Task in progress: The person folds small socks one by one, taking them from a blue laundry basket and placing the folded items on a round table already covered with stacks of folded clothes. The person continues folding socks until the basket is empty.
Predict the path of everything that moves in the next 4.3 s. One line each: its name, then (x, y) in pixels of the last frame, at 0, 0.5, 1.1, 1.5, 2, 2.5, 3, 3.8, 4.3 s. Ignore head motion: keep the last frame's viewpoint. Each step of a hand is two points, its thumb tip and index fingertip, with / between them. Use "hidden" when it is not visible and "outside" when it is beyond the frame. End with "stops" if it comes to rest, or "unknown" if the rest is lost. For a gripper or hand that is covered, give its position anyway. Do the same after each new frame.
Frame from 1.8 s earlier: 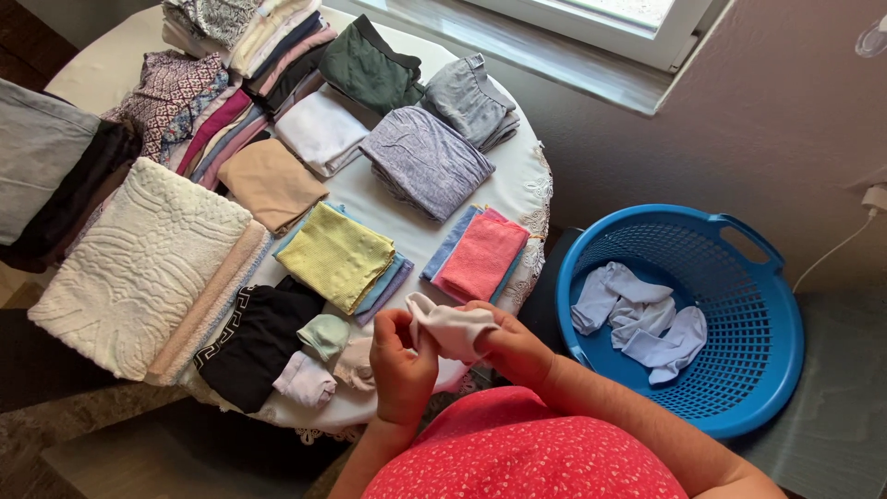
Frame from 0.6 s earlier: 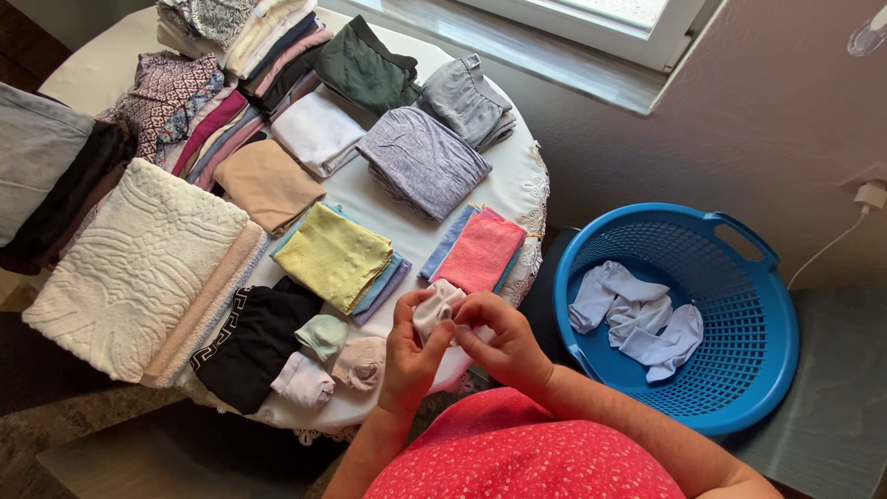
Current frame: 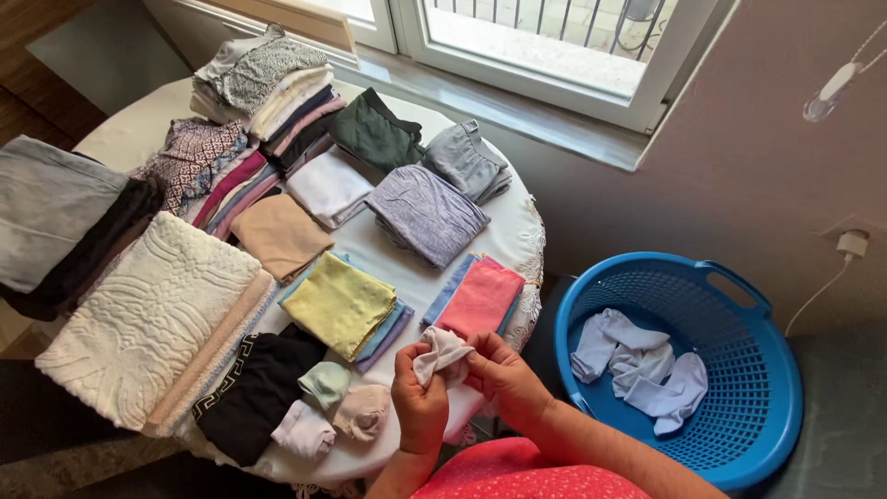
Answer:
white sock pair: (442, 355) (450, 363) (467, 393) (467, 410) (434, 430) (402, 460) (390, 432) (390, 363) (387, 356)
left hand: (433, 378)/(428, 352) (437, 366)/(439, 349) (454, 377)/(455, 374) (450, 406)/(458, 384) (411, 412)/(415, 401) (379, 437)/(384, 442) (370, 442)/(375, 411) (380, 435)/(383, 439) (468, 404)/(469, 400)
right hand: (468, 354)/(471, 351) (470, 356)/(471, 354) (471, 341)/(471, 348) (475, 346)/(476, 354) (437, 371)/(436, 377) (410, 410)/(414, 412) (433, 389)/(398, 407) (387, 353)/(404, 346) (490, 394)/(484, 391)

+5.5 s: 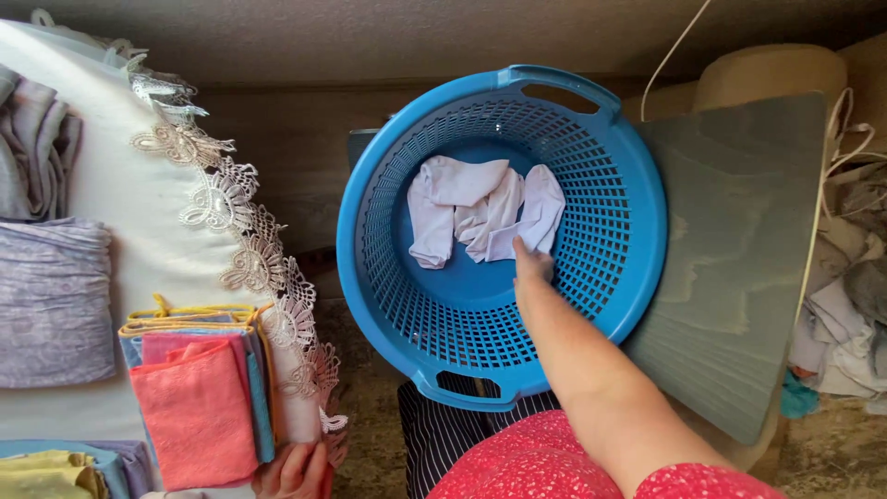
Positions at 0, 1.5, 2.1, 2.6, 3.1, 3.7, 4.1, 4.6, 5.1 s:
white ribbed sock pair: (535, 219) (550, 281) outside outside outside outside outside outside outside
left hand: (319, 456)/(326, 444) (340, 458)/(330, 438) outside outside outside outside outside outside outside
right hand: (517, 239)/(529, 252) (571, 277)/(575, 264) outside outside outside outside outside outside outside

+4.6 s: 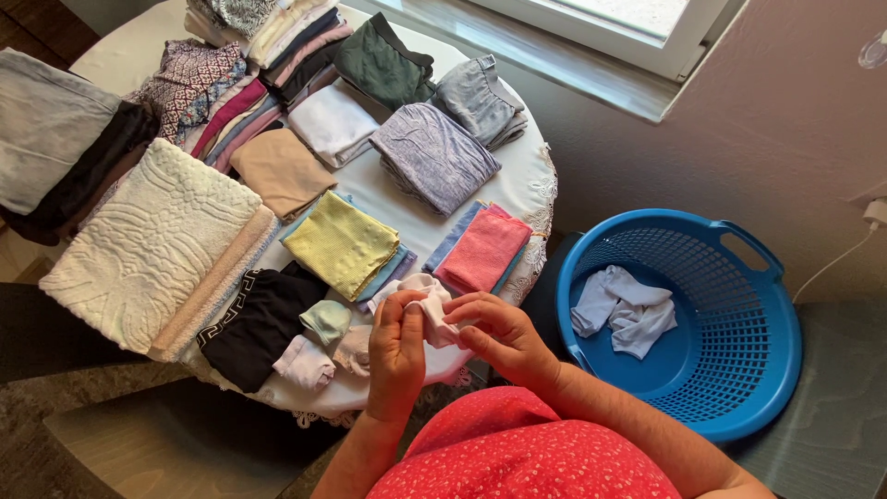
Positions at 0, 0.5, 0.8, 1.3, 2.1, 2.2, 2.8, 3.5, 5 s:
white ribbed sock pair: (432, 309) (443, 308) (439, 298) (437, 307) (455, 343) (460, 348) (442, 334) (423, 334) (426, 336)
left hand: (412, 310)/(424, 300) (423, 319)/(434, 309) (447, 322)/(431, 304) (416, 302)/(417, 285) (437, 315)/(442, 317) (443, 319)/(447, 321) (420, 329)/(425, 331) (429, 369)/(431, 347) (512, 366)/(498, 356)
right hand: (458, 332)/(447, 319) (467, 310)/(461, 313) (457, 315)/(453, 311) (451, 325)/(466, 315) (466, 305)/(475, 314) (469, 304)/(478, 314) (444, 338)/(450, 316) (443, 336)/(451, 318) (605, 312)/(608, 310)

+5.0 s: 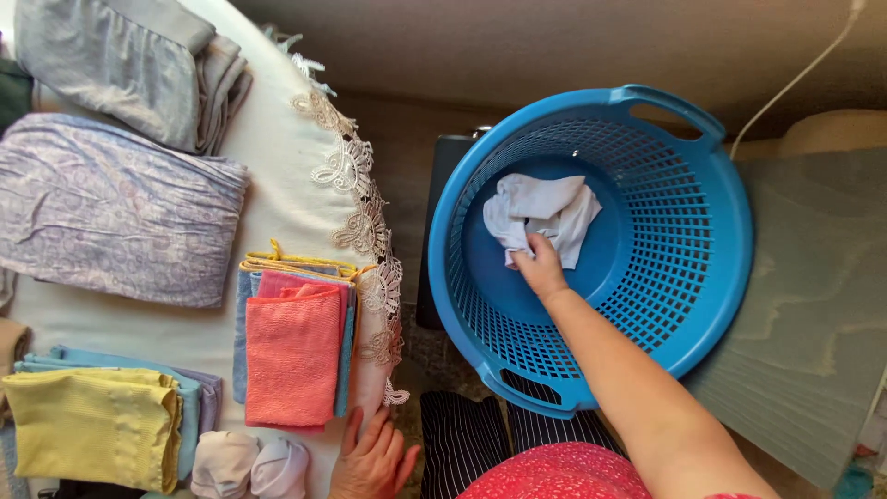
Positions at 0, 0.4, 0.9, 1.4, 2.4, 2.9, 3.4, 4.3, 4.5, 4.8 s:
white sock pair: (507, 227) (513, 353) outside outside outside outside outside outside outside outside
left hand: (419, 444)/(399, 435) (427, 469)/(414, 442) outside outside outside outside outside outside outside outside
right hand: (514, 252)/(518, 243) (589, 382)/(557, 336) outside/(362, 484) outside outside outside outside outside outside outside

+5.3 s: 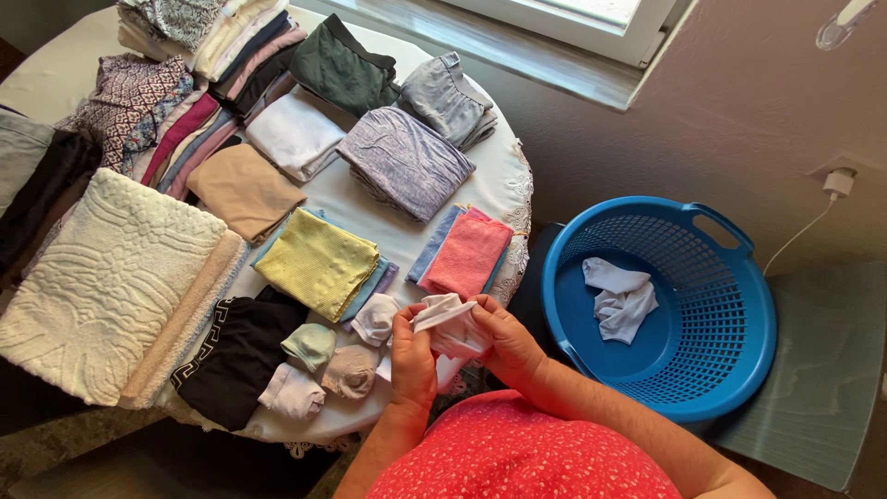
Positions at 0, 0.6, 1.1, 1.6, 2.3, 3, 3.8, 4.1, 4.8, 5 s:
white sock pair: (452, 326) (475, 340) (458, 370) (396, 393) (341, 350) hidden hidden hidden hidden hidden
short white ankle sock: (614, 276) (614, 276) (614, 276) (614, 276) (614, 276) (614, 276) (625, 265) (664, 293) (695, 304) (676, 297)
off-white sock: (632, 313) (632, 313) (632, 313) (632, 313) (632, 313) (632, 313) (632, 313) (632, 313) (714, 332) (691, 333)
left hand: (427, 326)/(425, 312) (446, 322)/(474, 315) (430, 358)/(437, 354) (360, 388)/(366, 382) (331, 357)/(306, 357) (501, 340)/(493, 342) stops
right hand: (474, 305)/(470, 305) (471, 320)/(459, 315) (458, 363)/(458, 353) (403, 378)/(412, 370) (483, 382)/(487, 388) (613, 335)/(612, 337) (633, 273)/(635, 271) (663, 298)/(663, 306) (715, 330)/(712, 319) (694, 329)/(683, 313)

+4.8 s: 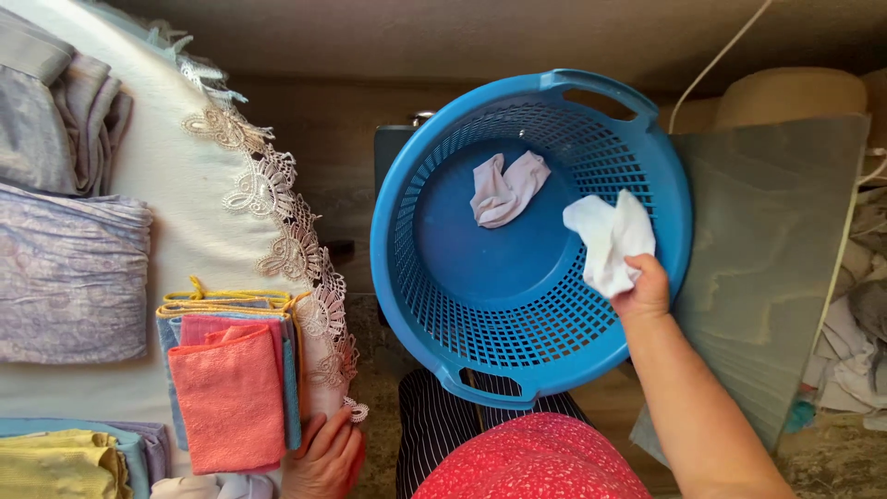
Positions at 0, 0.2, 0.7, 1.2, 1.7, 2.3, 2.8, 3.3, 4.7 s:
short white ankle sock: (593, 229) (564, 270) outside outside outside outside (386, 446) (424, 366) (440, 444)
off-white sock: (622, 249) (593, 298) outside outside outside (239, 433) (233, 438) stops
crumpled white sock: (506, 191) (506, 191) (506, 191) (506, 191) (506, 191) (506, 191) (506, 191) (506, 191) (447, 431)
left hand: (359, 440)/(358, 434) (359, 447)/(356, 442) outside/(331, 476) outside outside outside (344, 423)/(328, 413) (383, 384)/(368, 373) (402, 467)/(405, 451)
right hand: (623, 257)/(619, 222) (595, 306)/(579, 259) outside/(397, 486) outside/(377, 481) outside/(325, 473) (362, 494)/(336, 419) (449, 422)/(417, 359) (473, 326)/(459, 297) (485, 483)/(447, 448)

